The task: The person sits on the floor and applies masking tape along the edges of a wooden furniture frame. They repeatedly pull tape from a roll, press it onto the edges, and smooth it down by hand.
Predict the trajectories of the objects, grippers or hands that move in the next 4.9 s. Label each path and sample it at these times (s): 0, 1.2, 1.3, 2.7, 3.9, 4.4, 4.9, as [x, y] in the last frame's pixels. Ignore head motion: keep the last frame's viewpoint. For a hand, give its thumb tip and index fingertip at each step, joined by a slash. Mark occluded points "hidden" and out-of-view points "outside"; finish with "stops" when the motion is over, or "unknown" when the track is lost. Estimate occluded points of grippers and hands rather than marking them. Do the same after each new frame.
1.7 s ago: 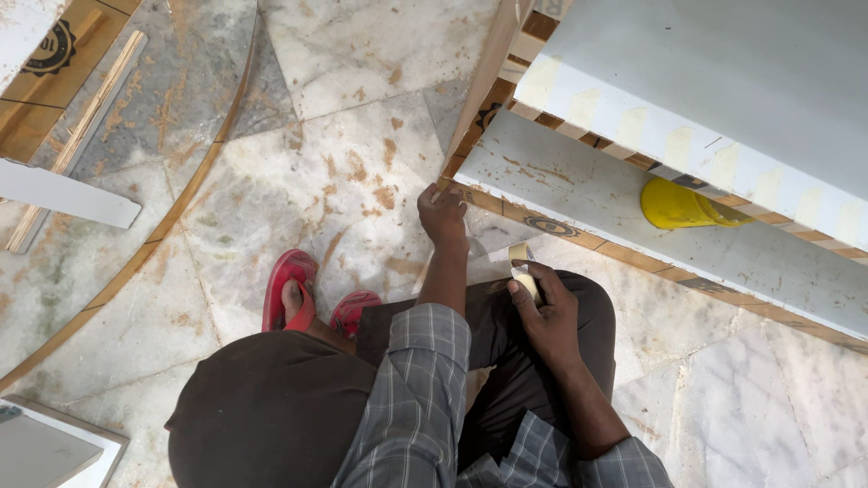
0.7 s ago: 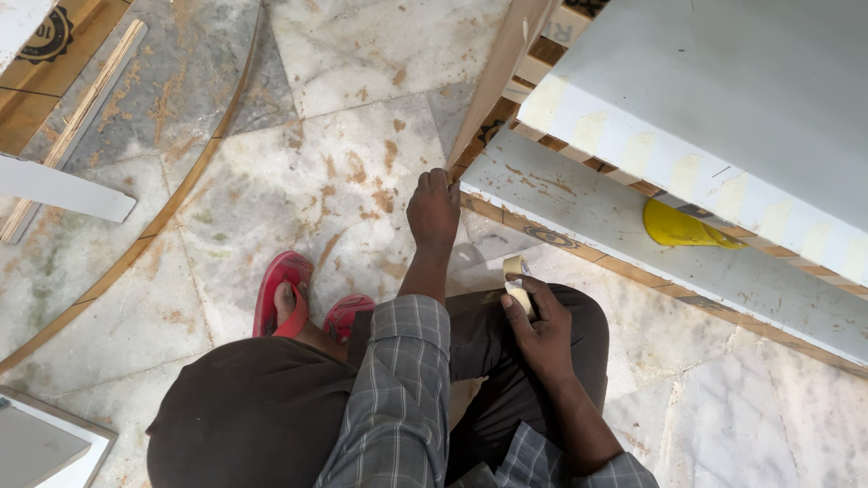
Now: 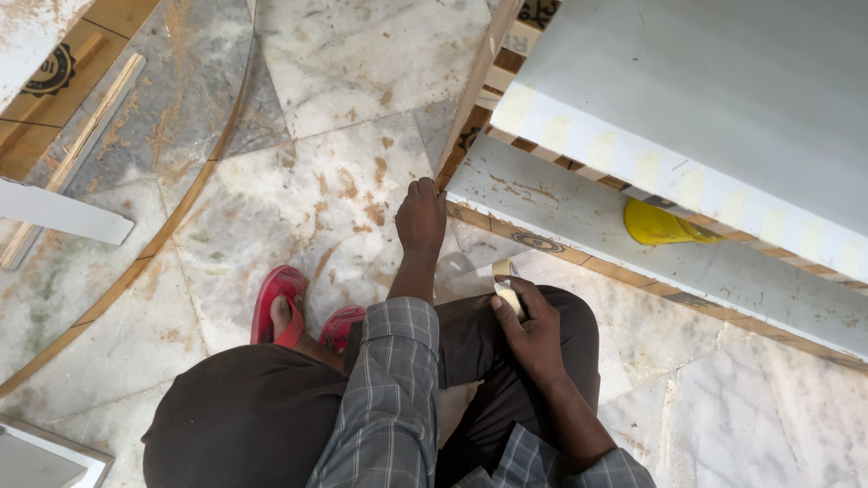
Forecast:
roll of masking tape: [507, 287] [509, 286] [508, 287] [498, 263] [447, 257] [440, 241] [406, 240]
left hand: [445, 194]/[430, 189] [442, 195]/[430, 186] [442, 195]/[431, 185] [454, 242]/[451, 246] [462, 274]/[448, 249] [457, 258]/[441, 230] [442, 249]/[432, 223]
right hand: [495, 300]/[501, 283] [496, 302]/[500, 283] [496, 303]/[500, 283] [486, 279]/[488, 243] [489, 233]/[491, 233] [453, 228]/[457, 230] [457, 212]/[459, 207]

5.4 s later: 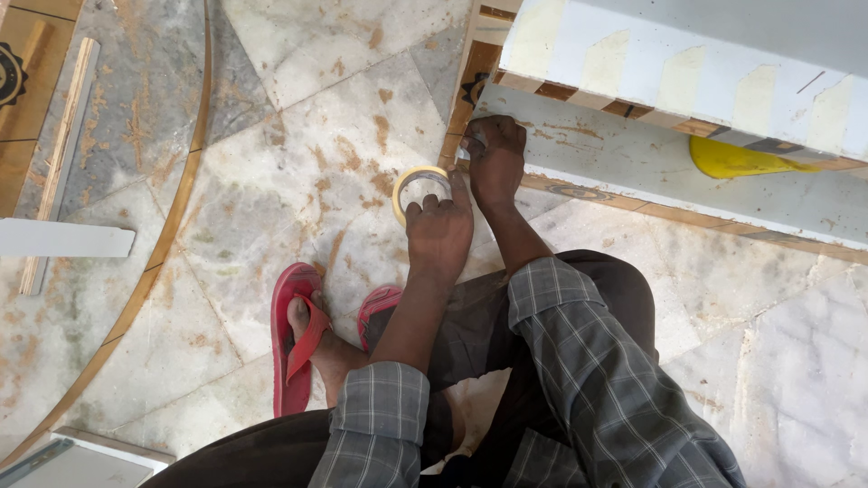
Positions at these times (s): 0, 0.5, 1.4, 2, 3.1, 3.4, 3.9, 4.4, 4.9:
roll of masking tape: [422, 195] [415, 198] [413, 193] [386, 157] [419, 107] [410, 103] hidden hidden hidden
strip of masking tape: [460, 164] [462, 155] [466, 159] [448, 159] [466, 167] [473, 163] [468, 145] [459, 141] [465, 137]
left hand: [452, 216]/[448, 171] [443, 217]/[434, 165] [446, 208]/[439, 161] [420, 161]/[424, 155] [454, 130]/[456, 138] [456, 124]/[461, 133] [459, 123]/[472, 133] [446, 133]/[455, 131] [462, 131]/[464, 131]
right hand: [466, 142]/[469, 132] [472, 139]/[481, 125] [471, 171]/[473, 123] [461, 168]/[474, 139] [464, 173]/[488, 150] [466, 163]/[499, 149] [464, 148]/[505, 144] [459, 136]/[501, 139] [461, 137]/[499, 144]

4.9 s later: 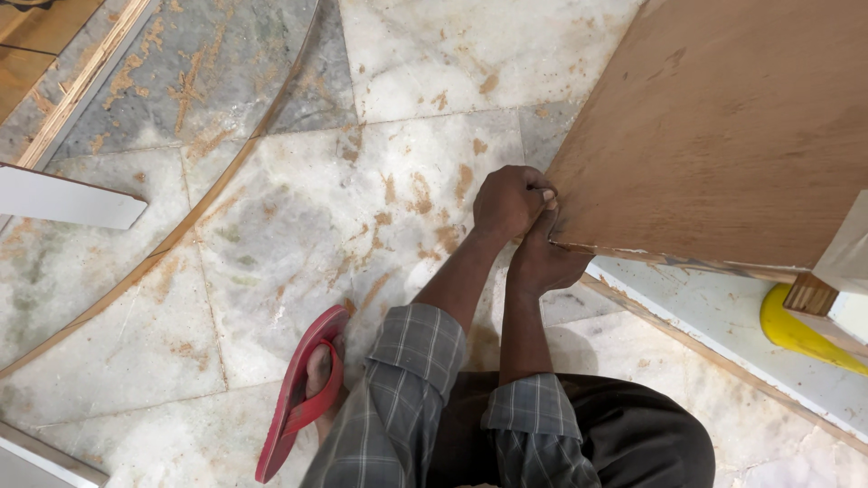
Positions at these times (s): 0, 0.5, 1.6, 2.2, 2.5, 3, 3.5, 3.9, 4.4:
roll of masking tape: hidden [522, 158] [524, 169] [489, 191] [503, 177] [498, 187] [496, 190] [507, 151] [465, 204]
strip of masking tape: [549, 201] [556, 211] [554, 209] [533, 216] [533, 216] [538, 219] [537, 242] [529, 224] [505, 223]
left hand: [551, 195]/[550, 194] [558, 197]/[559, 192] [547, 204]/[529, 143] [510, 189]/[506, 163] [530, 197]/[531, 180] [543, 194]/[540, 191] [558, 167]/[543, 170] [516, 159]/[510, 137] [506, 233]/[500, 210]
right hand: [548, 202]/[579, 222] [543, 206]/[577, 220] [548, 209]/[568, 215] [533, 263]/[567, 222] [535, 266]/[568, 224] [538, 263]/[572, 222] [534, 256]/[564, 226] [535, 261]/[564, 224] [520, 277]/[549, 230]

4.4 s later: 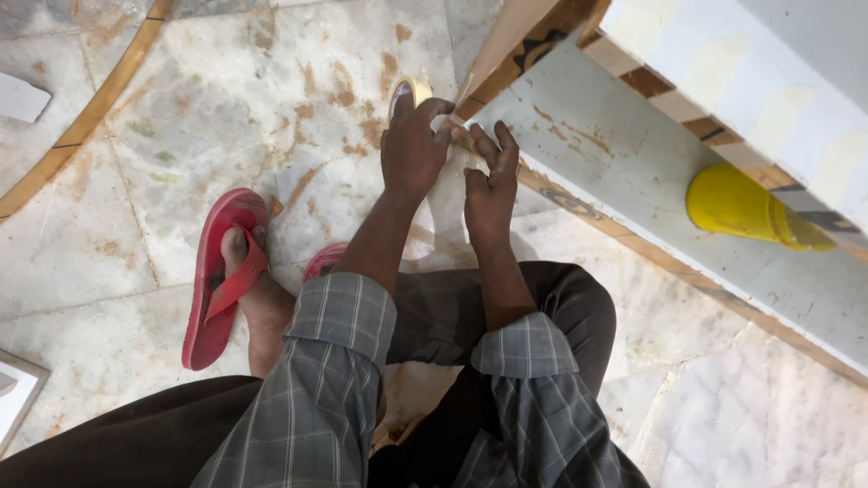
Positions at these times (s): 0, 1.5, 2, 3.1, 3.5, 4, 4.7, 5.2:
roll of masking tape: [410, 99] hidden [447, 95] [438, 78] [449, 73] [432, 84] [456, 91] [447, 89]
strip of masking tape: [453, 119] [461, 122] [465, 107] [473, 111] [478, 112] [456, 110] [465, 116] [461, 116]
left hand: [455, 131]/[447, 104] [453, 111]/[454, 110] [462, 101]/[469, 87] [478, 101]/[482, 84] [481, 90]/[478, 86] [460, 101]/[441, 85] [479, 98]/[464, 99] [471, 90]/[459, 93]
right hand: [472, 178]/[499, 125] [472, 183]/[497, 125] [473, 188]/[492, 130] [476, 191]/[498, 133] [478, 190]/[496, 134] [477, 187]/[496, 131] [463, 150]/[487, 134] [465, 136]/[494, 131]

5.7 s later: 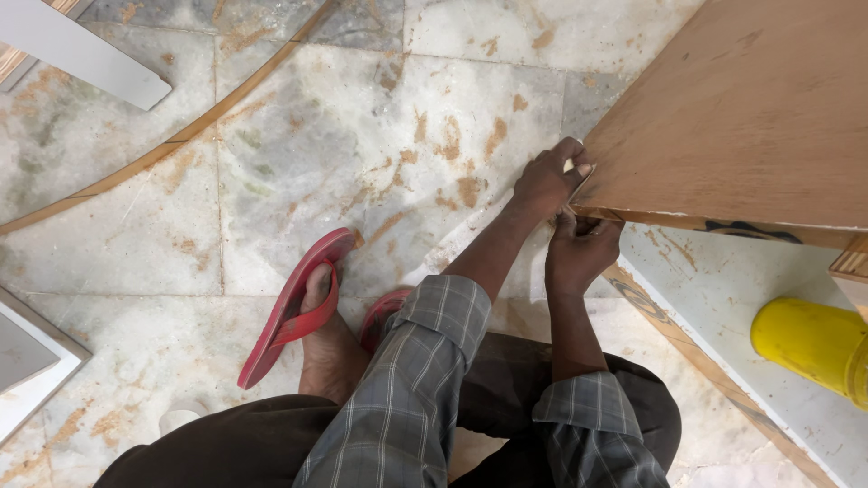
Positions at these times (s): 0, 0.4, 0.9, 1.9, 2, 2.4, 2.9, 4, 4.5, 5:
roll of masking tape: [571, 159] [547, 147] [515, 133] [535, 93] [509, 106] [499, 218] [508, 281] [495, 278] stops
strip of masking tape: [576, 190] [567, 210] [575, 188] [572, 184] [572, 184] hidden hidden hidden hidden hidden
left hand: [590, 165]/[581, 157] [603, 144]/[592, 142] [582, 138]/[566, 124] [538, 114]/[524, 67] [515, 123]/[487, 71] [497, 240]/[486, 187] [514, 294]/[519, 235] [529, 261]/[535, 196] [528, 262]/[540, 204] [529, 264]/[542, 204]
right hand: [561, 209]/[591, 205] [559, 212]/[586, 210] [555, 211]/[589, 211] [555, 202]/[595, 196] [552, 206]/[595, 190] [531, 246]/[531, 229] [532, 275]/[528, 254] [537, 268]/[557, 224] stops

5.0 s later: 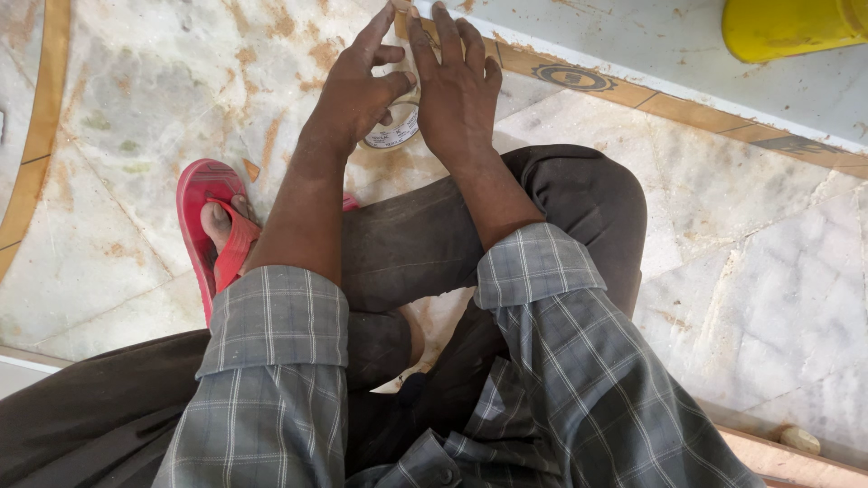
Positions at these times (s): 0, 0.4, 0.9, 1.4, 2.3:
roll of masking tape: [392, 121] [399, 126] [403, 126] [409, 114] [410, 79]
left hand: [410, 82]/[385, 4] [412, 89]/[389, 10] [412, 88]/[391, 11] [389, 79]/[371, 52] [382, 69]/[383, 73]
right hand: [436, 83]/[414, 19] [426, 40]/[434, 15] [422, 15]/[434, 2] [452, 47]/[454, 36] [410, 116]/[418, 77]

